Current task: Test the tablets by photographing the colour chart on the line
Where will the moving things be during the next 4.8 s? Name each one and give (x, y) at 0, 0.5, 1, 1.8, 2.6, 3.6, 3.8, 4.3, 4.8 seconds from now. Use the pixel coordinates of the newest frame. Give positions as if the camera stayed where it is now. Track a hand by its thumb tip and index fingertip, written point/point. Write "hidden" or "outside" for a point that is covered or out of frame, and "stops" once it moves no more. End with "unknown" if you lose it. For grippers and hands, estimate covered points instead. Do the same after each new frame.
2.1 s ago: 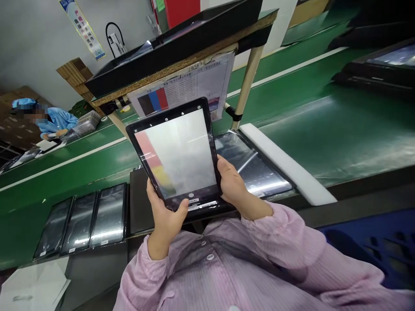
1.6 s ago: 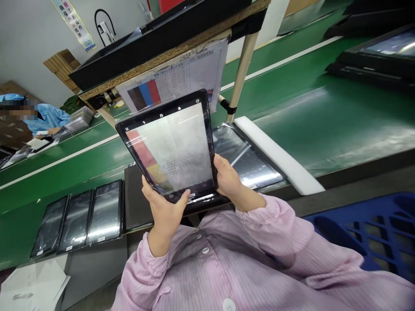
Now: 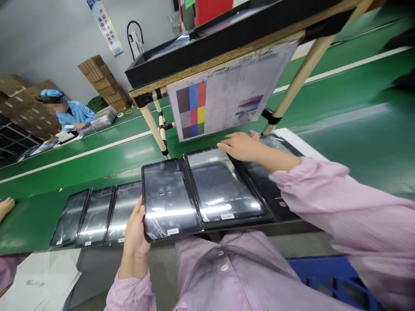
black tablet in clear film: (220, 186) (222, 180) (258, 193) (243, 176) (232, 162) (257, 195) (257, 196) (228, 190) (233, 188)
black tablet in clear film: (276, 181) (276, 181) (276, 181) (276, 181) (276, 181) (276, 181) (276, 181) (276, 181) (292, 178)
left hand: (145, 204)/(143, 195) (185, 247)/(188, 245) (202, 231)/(221, 233) (199, 217)/(190, 199) (235, 215)/(184, 189) (193, 202)/(181, 186) (195, 203)/(182, 188) (194, 188)/(186, 176) (201, 193)/(186, 175)
right hand: (218, 144)/(219, 148) (225, 127)/(220, 136) (293, 141)/(285, 128) (350, 129)/(276, 151) (319, 133)/(273, 158) (332, 156)/(271, 121) (318, 169)/(277, 125) (305, 137)/(298, 132) (291, 126)/(281, 135)

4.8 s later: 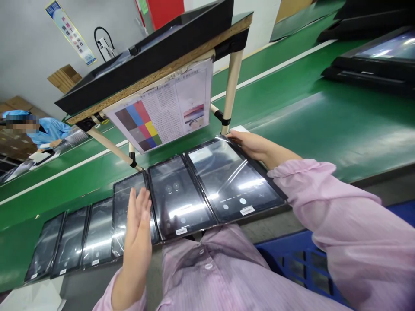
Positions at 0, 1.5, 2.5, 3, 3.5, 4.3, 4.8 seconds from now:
black tablet in clear film: (232, 178) (161, 178) (169, 182) (195, 202) (238, 180) (231, 178) (231, 178)
left hand: (145, 209)/(137, 191) (178, 213)/(129, 200) (150, 219)/(128, 200) (152, 206)/(147, 190) unknown
right hand: (231, 129)/(225, 138) (207, 136)/(181, 147) (205, 137)/(188, 150) (234, 170)/(214, 132) (261, 122)/(231, 127) (228, 177)/(215, 167) (224, 186)/(206, 166)

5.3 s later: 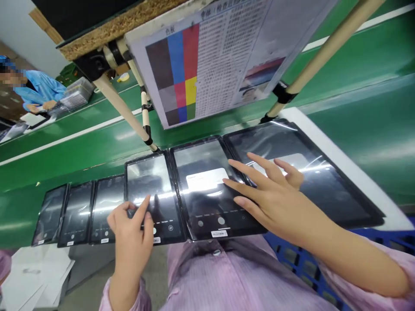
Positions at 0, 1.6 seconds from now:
left hand: (144, 213)/(149, 198) (126, 209)/(134, 203)
right hand: (240, 196)/(227, 183) (339, 161)/(304, 151)

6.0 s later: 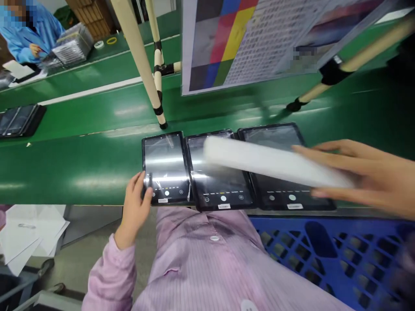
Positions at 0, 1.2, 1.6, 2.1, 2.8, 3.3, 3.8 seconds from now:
long white foam strip: (279, 162) (269, 168) (328, 175) (338, 178) (388, 200) (350, 161) (334, 146)
left hand: (151, 187)/(147, 174) (205, 208)/(217, 199) (232, 210)/(233, 201) (255, 210)/(252, 204) (300, 214)/(304, 206) (257, 219)/(266, 210) (239, 216)/(241, 201)
right hand: (308, 184)/(289, 149) (266, 168)/(251, 155) (329, 174)/(310, 158) (338, 176)/(324, 157) (410, 195)/(385, 175) (411, 190)/outside (344, 170)/(350, 158)

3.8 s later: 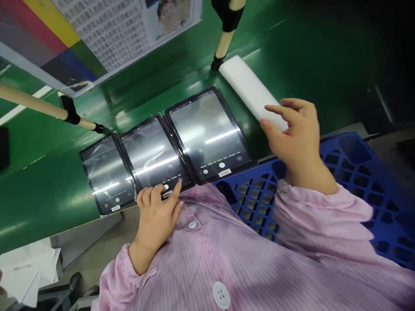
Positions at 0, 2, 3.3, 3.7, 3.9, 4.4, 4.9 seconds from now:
black tablet in clear film: (108, 174) (101, 181) hidden hidden hidden (106, 179) (86, 148)
long white foam strip: (259, 97) (276, 121) stops
stack of black mats with tablets: outside outside outside outside (0, 223) stops
left hand: (177, 199)/(179, 185) (70, 206)/(81, 189) (0, 152)/(11, 152) (23, 209)/(32, 204) (55, 218)/(63, 213) (114, 234)/(74, 201) (145, 194)/(37, 198)
right hand: (255, 124)/(261, 109) (117, 200)/(117, 170) unknown

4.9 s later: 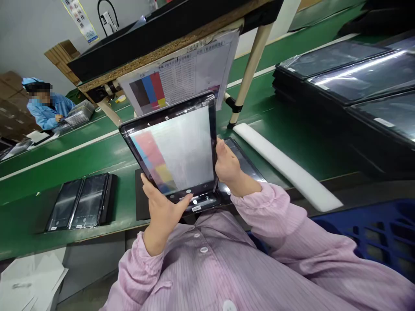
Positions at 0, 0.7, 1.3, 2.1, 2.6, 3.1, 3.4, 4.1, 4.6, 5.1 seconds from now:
black tablet in clear film: (175, 151) (175, 152) (165, 177) (143, 197) stops
black tablet in clear film: (202, 202) (202, 202) (197, 190) (193, 182) (193, 187) (178, 162) (177, 143) stops
left hand: (190, 192)/(140, 173) (193, 192)/(142, 175) (139, 195)/(139, 182) (128, 202)/(128, 198) (174, 214)/(187, 215) (157, 201)/(158, 183) (156, 188)/(145, 172) (190, 186)/(146, 173) (190, 185)/(146, 174) (187, 186)/(147, 176)
right hand: (221, 135)/(193, 137) (223, 138)/(193, 136) (187, 163)/(179, 125) (183, 147)/(190, 153) (190, 143)/(195, 152) (219, 139)/(200, 121) (220, 129)/(192, 129) (218, 132)/(193, 133) (218, 132)/(194, 136) (222, 138)/(197, 138)

